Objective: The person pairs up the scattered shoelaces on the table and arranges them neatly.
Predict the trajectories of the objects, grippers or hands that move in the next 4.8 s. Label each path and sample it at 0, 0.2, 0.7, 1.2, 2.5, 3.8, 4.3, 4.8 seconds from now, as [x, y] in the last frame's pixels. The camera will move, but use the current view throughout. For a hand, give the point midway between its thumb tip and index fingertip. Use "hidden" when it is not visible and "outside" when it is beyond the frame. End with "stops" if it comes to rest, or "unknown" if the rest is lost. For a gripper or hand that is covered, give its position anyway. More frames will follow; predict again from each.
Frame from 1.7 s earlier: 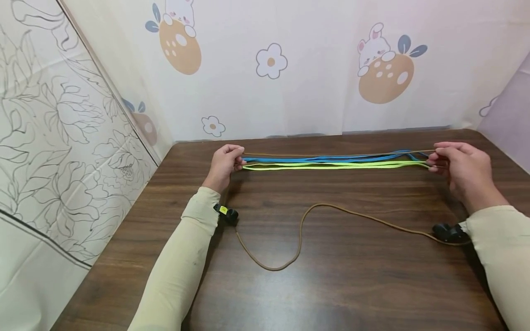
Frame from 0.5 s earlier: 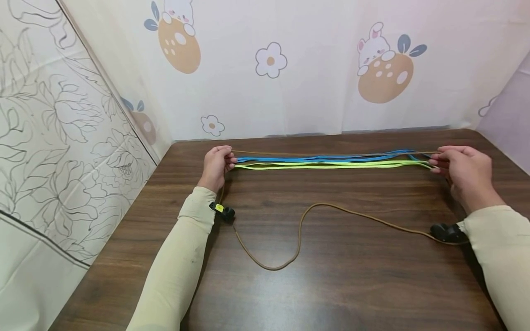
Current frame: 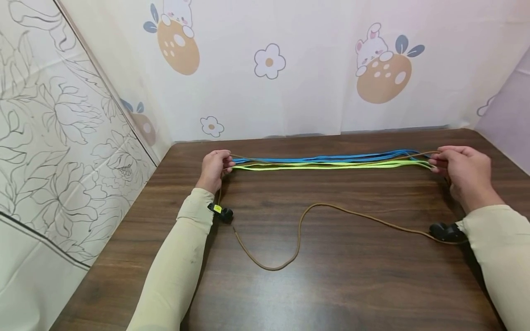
right hand: [448, 149] [447, 150] [447, 151] [445, 150] [444, 151] [449, 152] [450, 152] [454, 158]

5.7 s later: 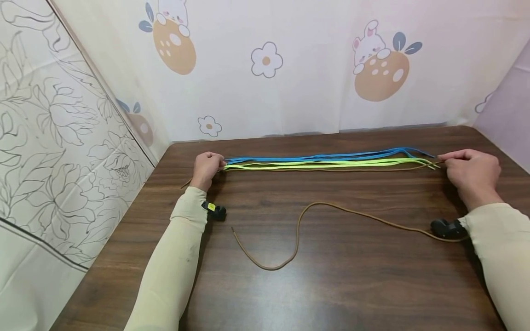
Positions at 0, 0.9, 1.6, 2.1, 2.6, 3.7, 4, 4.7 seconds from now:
left hand: [230, 158] [230, 157] [234, 156] [238, 153] [247, 148] [265, 157] [268, 158] [273, 161]
right hand: [454, 160] [453, 154] [445, 147] [436, 147] [420, 145] [379, 174] [374, 185] [364, 203]

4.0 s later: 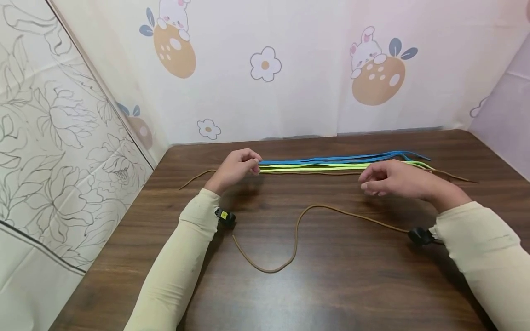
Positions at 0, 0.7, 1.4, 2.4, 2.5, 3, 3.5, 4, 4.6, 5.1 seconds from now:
brown shoelace: [345, 213] [345, 213] [345, 213] [345, 213] [346, 213] [346, 213] [344, 206] [342, 196] [340, 187] [341, 176]
left hand: [267, 161] [272, 163] [277, 168] [285, 175] [286, 176] [288, 178] [291, 180] [297, 187] [303, 198] [307, 200]
right hand: [372, 188] [362, 206] [357, 208] [357, 215] [357, 214] [358, 213] [355, 207] [351, 198] [348, 188] [350, 177]

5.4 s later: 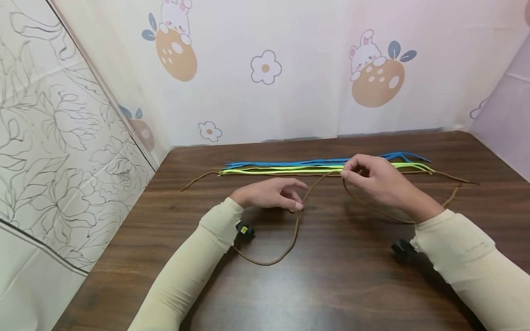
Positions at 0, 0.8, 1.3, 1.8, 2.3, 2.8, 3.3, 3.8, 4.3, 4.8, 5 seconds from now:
brown shoelace: [343, 172] [341, 175] [343, 172] [340, 173] [336, 172] [335, 171] [333, 172] [330, 170] [327, 169] stops
left hand: [314, 200] [314, 201] [308, 197] [300, 189] [293, 176] [290, 178] [288, 180] [278, 175] [267, 171] [258, 170] [255, 168]
right hand: [352, 176] [350, 176] [354, 175] [356, 175] [357, 175] [360, 174] [363, 176] [367, 172] [373, 170] [378, 169] [381, 169]

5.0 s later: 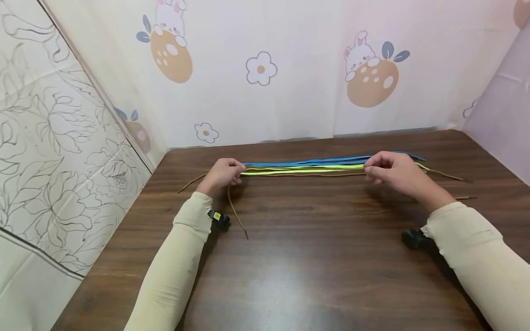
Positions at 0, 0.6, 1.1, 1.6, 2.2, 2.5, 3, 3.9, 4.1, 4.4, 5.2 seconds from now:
left hand: [252, 169] [252, 168] [248, 164] [240, 162] [229, 161] [224, 161] [214, 164] [207, 168] stops
right hand: [376, 168] [391, 162] [397, 159] [400, 154] [403, 155] [402, 156] [399, 161] [406, 162] [410, 162] [414, 161] [424, 161]

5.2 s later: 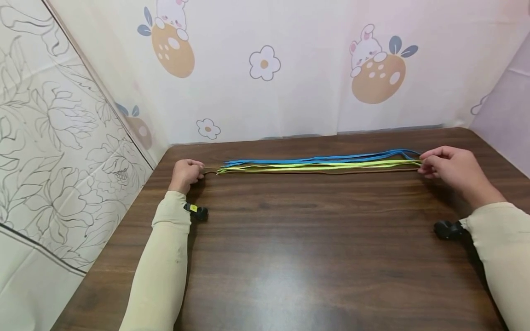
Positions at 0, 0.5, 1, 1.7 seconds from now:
right hand: [431, 159] [439, 159] [462, 160] [471, 164]

